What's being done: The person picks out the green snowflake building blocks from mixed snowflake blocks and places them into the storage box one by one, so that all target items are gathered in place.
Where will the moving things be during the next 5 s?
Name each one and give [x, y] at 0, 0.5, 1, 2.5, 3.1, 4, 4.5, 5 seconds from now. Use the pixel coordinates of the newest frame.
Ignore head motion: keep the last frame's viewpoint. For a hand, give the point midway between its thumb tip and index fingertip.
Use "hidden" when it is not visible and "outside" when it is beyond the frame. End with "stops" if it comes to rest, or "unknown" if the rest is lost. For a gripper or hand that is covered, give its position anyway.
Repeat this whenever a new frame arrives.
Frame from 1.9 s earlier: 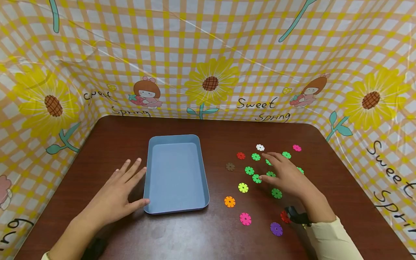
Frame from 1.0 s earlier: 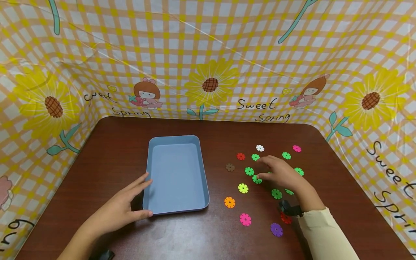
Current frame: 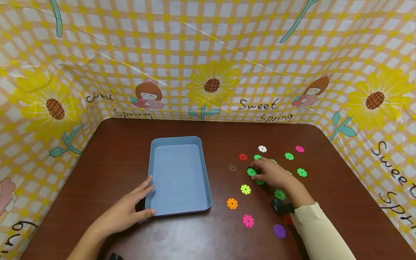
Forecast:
green snowflake block: [252, 172] [251, 173] [251, 172] [221, 155] [205, 153] [186, 147] [176, 148] [170, 149]
right hand: [260, 173] [261, 174] [261, 174] [231, 157] [216, 154] [197, 148] [187, 148] [182, 150]

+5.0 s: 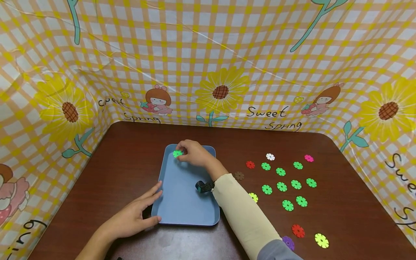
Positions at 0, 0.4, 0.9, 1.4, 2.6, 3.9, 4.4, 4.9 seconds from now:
right hand: [189, 155] [187, 156] [187, 158] [187, 159] [187, 158] [218, 148] [245, 153] [268, 159]

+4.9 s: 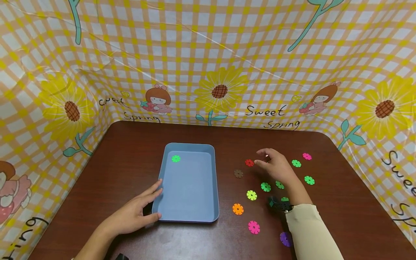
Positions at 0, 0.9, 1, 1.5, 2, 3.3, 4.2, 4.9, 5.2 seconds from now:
green snowflake block: [264, 164] [264, 164] [264, 164] [264, 164] [264, 164] [264, 164] [263, 160] [247, 153] [240, 150]
right hand: [266, 157] [275, 162] [274, 162] [275, 164] [274, 164] [273, 164] [272, 161] [257, 154] [250, 152]

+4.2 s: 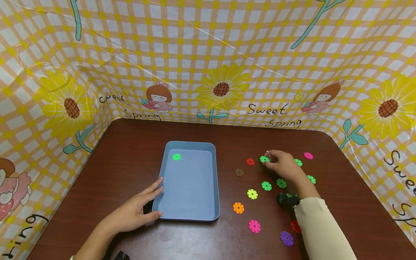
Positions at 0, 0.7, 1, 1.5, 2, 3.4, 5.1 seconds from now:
green snowflake block: [265, 159] [249, 152] [242, 149] [223, 146] [205, 147] [178, 155] [175, 166]
right hand: [274, 160] [259, 153] [251, 151] [233, 148] [216, 149] [189, 157] [186, 166]

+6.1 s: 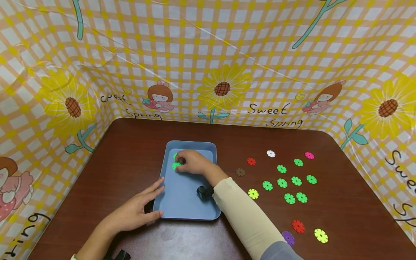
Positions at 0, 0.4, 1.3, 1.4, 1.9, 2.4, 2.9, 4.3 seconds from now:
right hand: [187, 166] [188, 161] [212, 160] [218, 160] [245, 166] [266, 176] [275, 182] [275, 186]

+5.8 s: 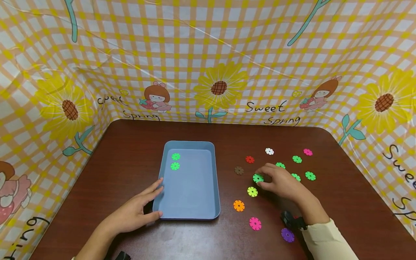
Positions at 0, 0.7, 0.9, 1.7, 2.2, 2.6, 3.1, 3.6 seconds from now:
green snowflake block: [258, 178] [239, 171] [234, 170] [220, 165] [211, 163] [200, 163] [189, 163] [181, 166]
right hand: [266, 179] [248, 173] [244, 172] [229, 166] [221, 164] [211, 163] [200, 164] [192, 167]

